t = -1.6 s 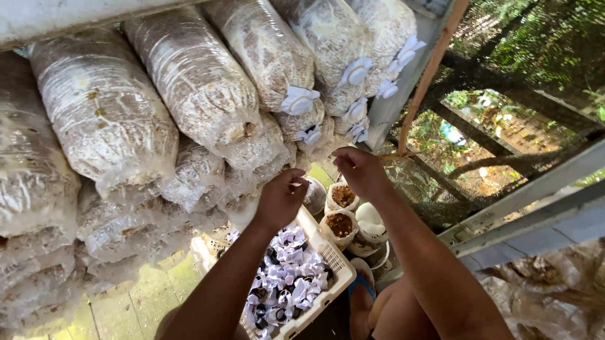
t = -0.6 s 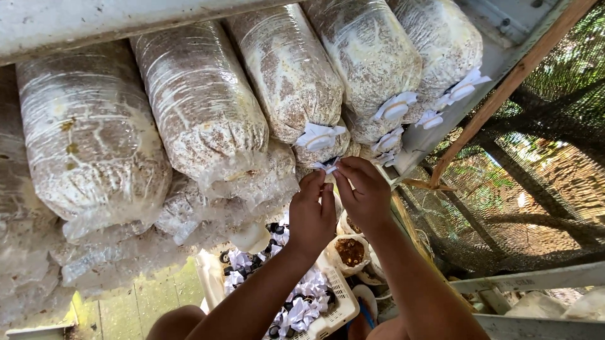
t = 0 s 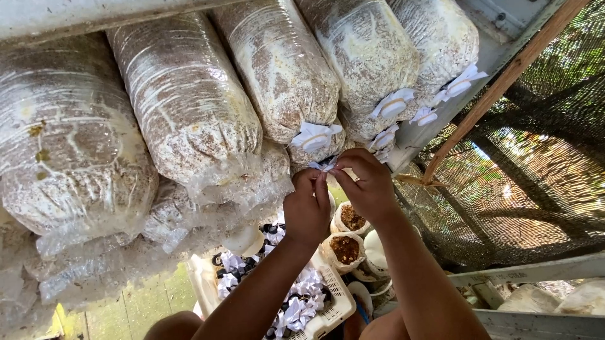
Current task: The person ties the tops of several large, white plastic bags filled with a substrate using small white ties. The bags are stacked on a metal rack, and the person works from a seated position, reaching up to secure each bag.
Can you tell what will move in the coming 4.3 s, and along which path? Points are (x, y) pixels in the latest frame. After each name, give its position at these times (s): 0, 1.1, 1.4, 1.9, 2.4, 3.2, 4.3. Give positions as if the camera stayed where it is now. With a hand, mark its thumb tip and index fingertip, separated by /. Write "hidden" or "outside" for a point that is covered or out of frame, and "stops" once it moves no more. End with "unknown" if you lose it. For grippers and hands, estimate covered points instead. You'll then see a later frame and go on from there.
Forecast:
white paper cover: (323, 166) (324, 166) (324, 166) (322, 166) (322, 166) (322, 166) (340, 175)
thin rubber band: hidden hidden (329, 173) (330, 181) (340, 176) (344, 185) hidden
left hand: (324, 176)/(318, 178) (323, 179)/(318, 176) (327, 182)/(327, 179) (335, 189)/(335, 191) (332, 184)/(334, 178) (340, 194)/(347, 194) (338, 196)/(340, 195)
right hand: (334, 168)/(337, 170) (335, 170)/(333, 174) (335, 183)/(339, 185) (338, 181)/(339, 176) (350, 167)/(345, 168) (346, 177)/(344, 177) (348, 173)/(350, 164)

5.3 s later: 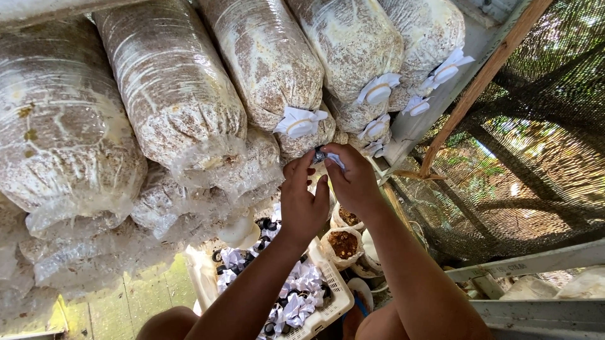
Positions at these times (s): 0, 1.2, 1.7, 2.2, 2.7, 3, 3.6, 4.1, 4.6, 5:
white paper cover: (334, 160) (336, 165) (336, 165) (335, 175) (341, 165) (339, 166) (344, 213) (295, 283) (263, 329) hidden
black plastic neck ring: (319, 153) (317, 155) (318, 153) (317, 154) (318, 155) (321, 158) (336, 197) hidden hidden hidden
left hand: (321, 179)/(312, 152) (322, 183)/(319, 166) (319, 178)/(314, 164) (315, 170)/(314, 167) (316, 171)/(306, 162) (317, 171)/(308, 165) (331, 213)/(331, 205) (284, 273)/(284, 272) (255, 329)/(254, 326) (251, 320)/(250, 318)
right hand: (329, 160)/(322, 149) (335, 161)/(328, 154) (330, 162)/(329, 153) (338, 152)/(333, 167) (326, 162)/(331, 148) (328, 163)/(327, 148) (335, 184)/(335, 183) (277, 268)/(276, 262) (269, 333)/(257, 329) (259, 338)/(263, 333)

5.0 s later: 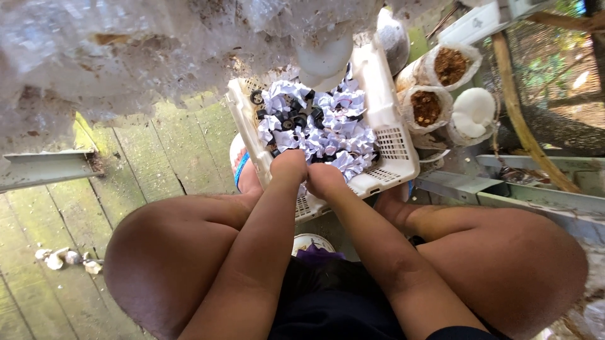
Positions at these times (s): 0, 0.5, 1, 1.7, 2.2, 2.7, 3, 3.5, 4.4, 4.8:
left hand: (301, 170)/(300, 168) (374, 130)/(364, 115) (548, 3)/outside outside outside outside outside outside outside outside
right hand: (306, 186)/(309, 183) (380, 118)/(371, 113) outside outside outside outside outside outside outside outside

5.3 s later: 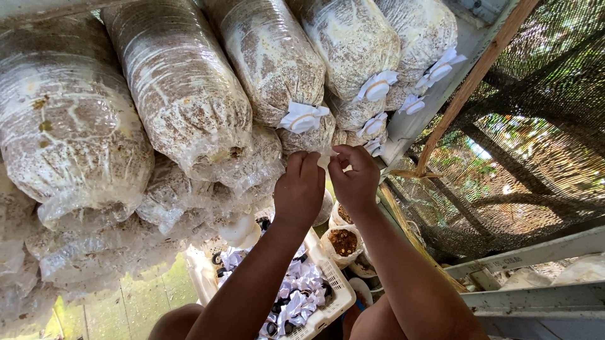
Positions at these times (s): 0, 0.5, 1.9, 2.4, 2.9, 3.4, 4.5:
left hand: (315, 164)/(316, 159) (310, 170)/(313, 162) (307, 171)/(307, 165) (304, 173)/(308, 172) (317, 169)/(315, 154) (317, 156)/(318, 153) (316, 157)/(317, 153)
right hand: (334, 156)/(334, 149) (334, 153)/(332, 149) (325, 153)/(321, 156) (329, 152)/(325, 150) (332, 151)/(327, 149) (332, 150)/(328, 144) (334, 151)/(337, 148)

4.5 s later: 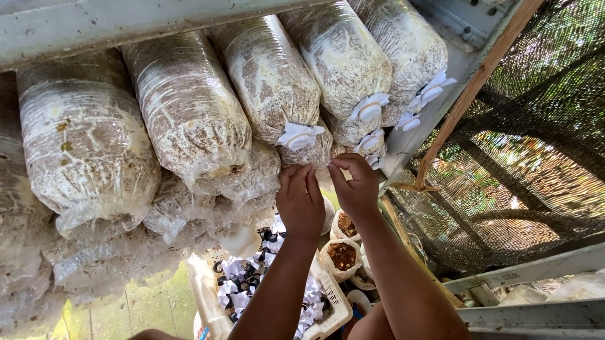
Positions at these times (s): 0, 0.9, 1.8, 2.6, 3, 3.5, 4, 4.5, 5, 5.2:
plastic bag of mushroom substrate: (306, 154) (306, 153) (307, 154) (305, 157) (305, 156) (305, 157) (307, 157) (317, 145) stops
left hand: (311, 170)/(312, 167) (315, 175)/(319, 163) (309, 178)/(305, 170) (309, 182)/(304, 192) (303, 185)/(305, 200) (312, 180)/(320, 195) (325, 193)/(317, 203) (328, 167)/(328, 160) (328, 152)/(319, 160) (333, 162)/(320, 162)
right hand: (330, 165)/(332, 162) (336, 165)/(328, 163) (328, 166)/(324, 167) (330, 164)/(328, 165) (330, 173)/(332, 178) (328, 173)/(327, 180) (328, 170)/(332, 161) stops

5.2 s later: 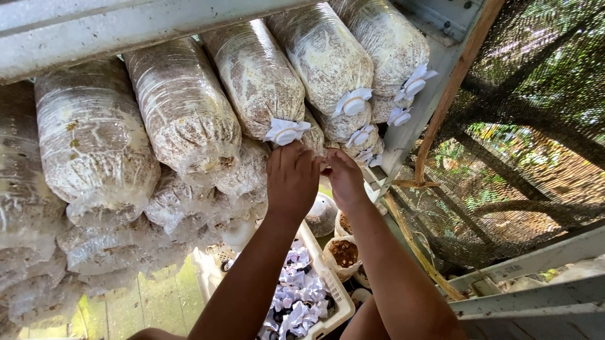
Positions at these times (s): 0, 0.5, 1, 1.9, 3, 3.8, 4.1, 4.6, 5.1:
plastic bag of mushroom substrate: (311, 138) (312, 139) (313, 137) (299, 147) stops
left hand: (323, 156)/(310, 156) (307, 147)/(299, 155) (310, 149)/(302, 157) (296, 158)/(306, 158) (296, 167)/(295, 162) (288, 168)/(299, 168) (289, 170)/(297, 174) (291, 172)/(298, 169) (290, 169)/(299, 176)
right hand: (332, 154)/(324, 156) (329, 156)/(325, 159) (320, 152)/(320, 149) (324, 151)/(318, 149) (314, 151)/(310, 151) (310, 154)/(302, 154) (304, 153)/(297, 155) (306, 151)/(300, 154) (295, 172)/(296, 169)

